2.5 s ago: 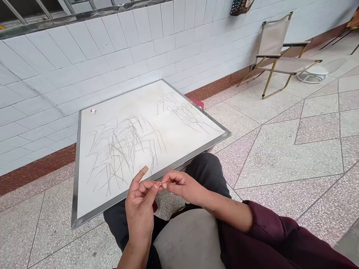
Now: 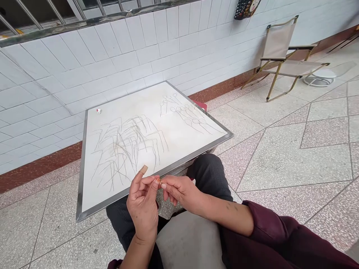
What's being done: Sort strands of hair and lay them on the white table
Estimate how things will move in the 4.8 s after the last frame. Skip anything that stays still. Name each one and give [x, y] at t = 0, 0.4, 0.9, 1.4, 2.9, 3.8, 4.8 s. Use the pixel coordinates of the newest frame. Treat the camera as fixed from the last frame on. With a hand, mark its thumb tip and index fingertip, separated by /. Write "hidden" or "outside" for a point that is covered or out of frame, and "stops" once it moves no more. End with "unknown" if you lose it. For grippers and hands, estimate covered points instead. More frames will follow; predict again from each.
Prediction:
thin hair strand: [160, 184] [160, 183] [160, 181] [157, 182] [158, 177] [173, 189] [179, 177]
left hand: [157, 179]/[145, 168] [155, 178]/[145, 167] [159, 180]/[147, 165] [146, 175]/[133, 165] [143, 178]/[140, 165] [174, 184]/[168, 169] [184, 197]/[180, 179]
right hand: [161, 185]/[165, 198] [161, 185]/[162, 198] [162, 183]/[163, 196] [164, 186]/[161, 196] [167, 165]/[167, 167] [165, 160]/[166, 162] [175, 150]/[175, 152]

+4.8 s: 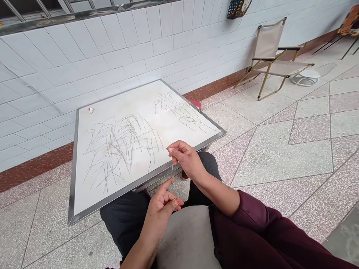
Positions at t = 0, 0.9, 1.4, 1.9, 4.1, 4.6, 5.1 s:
thin hair strand: [173, 176] [163, 166] [158, 171] [148, 172] hidden hidden hidden
thin hair strand: hidden hidden hidden hidden hidden [138, 117] [137, 159]
left hand: [178, 196]/[174, 178] [161, 168]/[155, 156] [155, 165]/[147, 157] [139, 156]/[128, 149] unknown
right hand: [169, 150]/[169, 151] [160, 168]/[165, 158] [158, 171]/[161, 171] [154, 181]/[159, 184] [152, 114]/[154, 113] [146, 121]/[146, 124] [147, 163]/[148, 166]

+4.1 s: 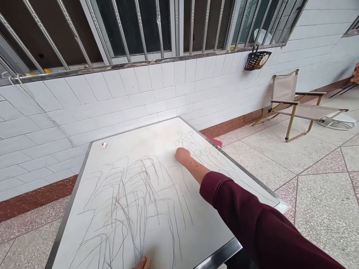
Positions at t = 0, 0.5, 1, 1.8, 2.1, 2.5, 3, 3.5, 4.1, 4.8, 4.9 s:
thin hair strand: hidden [164, 171] outside outside outside outside outside outside outside outside outside
right hand: [174, 156]/[177, 155] [175, 180]/[174, 182] outside outside outside outside outside outside outside unknown

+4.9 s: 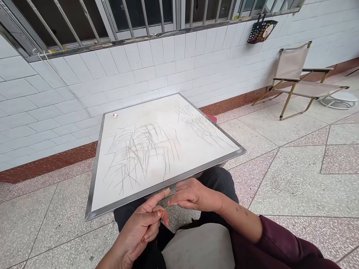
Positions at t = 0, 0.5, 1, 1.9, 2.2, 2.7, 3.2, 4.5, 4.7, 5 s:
thin hair strand: [166, 208] [175, 182] [177, 188] [182, 184] [184, 185] [180, 187] [185, 184] [179, 185] stops
left hand: [164, 210]/[169, 191] [131, 203]/[131, 189] [178, 190]/[178, 174] [178, 187]/[176, 171] [181, 189]/[180, 173] [173, 185]/[173, 172] [183, 191]/[181, 176] [180, 181]/[176, 170] [180, 180]/[175, 169] [180, 180]/[174, 168]
right hand: [175, 203]/[170, 206] [190, 176]/[185, 178] [183, 187]/[178, 185] [186, 185]/[183, 184] [187, 185]/[185, 185] [192, 182]/[191, 183] [192, 182]/[191, 184] [182, 187]/[179, 188] stops

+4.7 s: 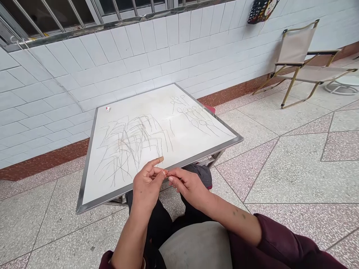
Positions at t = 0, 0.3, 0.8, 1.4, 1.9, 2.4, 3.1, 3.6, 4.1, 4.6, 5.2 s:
thin hair strand: [167, 176] [168, 175] [166, 178] [164, 178] [163, 176] [160, 176] [160, 178] [166, 186] [164, 185] stops
left hand: [167, 170]/[163, 159] [166, 169]/[161, 158] [165, 172]/[159, 160] [162, 171]/[155, 158] [162, 170]/[154, 157] [159, 172]/[154, 160] [159, 174]/[151, 160] [164, 179]/[156, 160] [161, 178]/[154, 162] stops
right hand: [170, 179]/[165, 180] [171, 176]/[165, 180] [170, 180]/[162, 182] [167, 182]/[165, 182] [168, 179]/[163, 180] [166, 184]/[159, 180] [165, 185]/[160, 182] [164, 182]/[164, 188] [163, 186]/[163, 190] [163, 185]/[163, 190] [165, 187]/[165, 192]

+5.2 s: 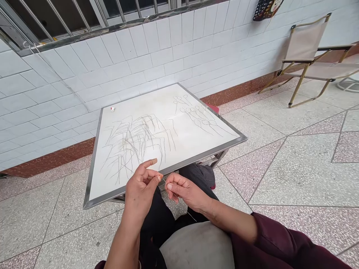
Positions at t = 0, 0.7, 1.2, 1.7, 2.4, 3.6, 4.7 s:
thin hair strand: [165, 182] [164, 187] [163, 185] [159, 188] [167, 177] [155, 189] [156, 181]
left hand: [162, 174]/[156, 161] [157, 174]/[153, 161] [159, 174]/[154, 161] [150, 172]/[144, 161] [158, 178]/[156, 169] [137, 171]/[128, 169] [145, 171]/[140, 166]
right hand: [167, 184]/[167, 189] [164, 191]/[165, 192] [165, 191]/[165, 192] [166, 195]/[166, 198] [171, 182]/[171, 188] [164, 200]/[167, 204] [167, 190]/[163, 193]

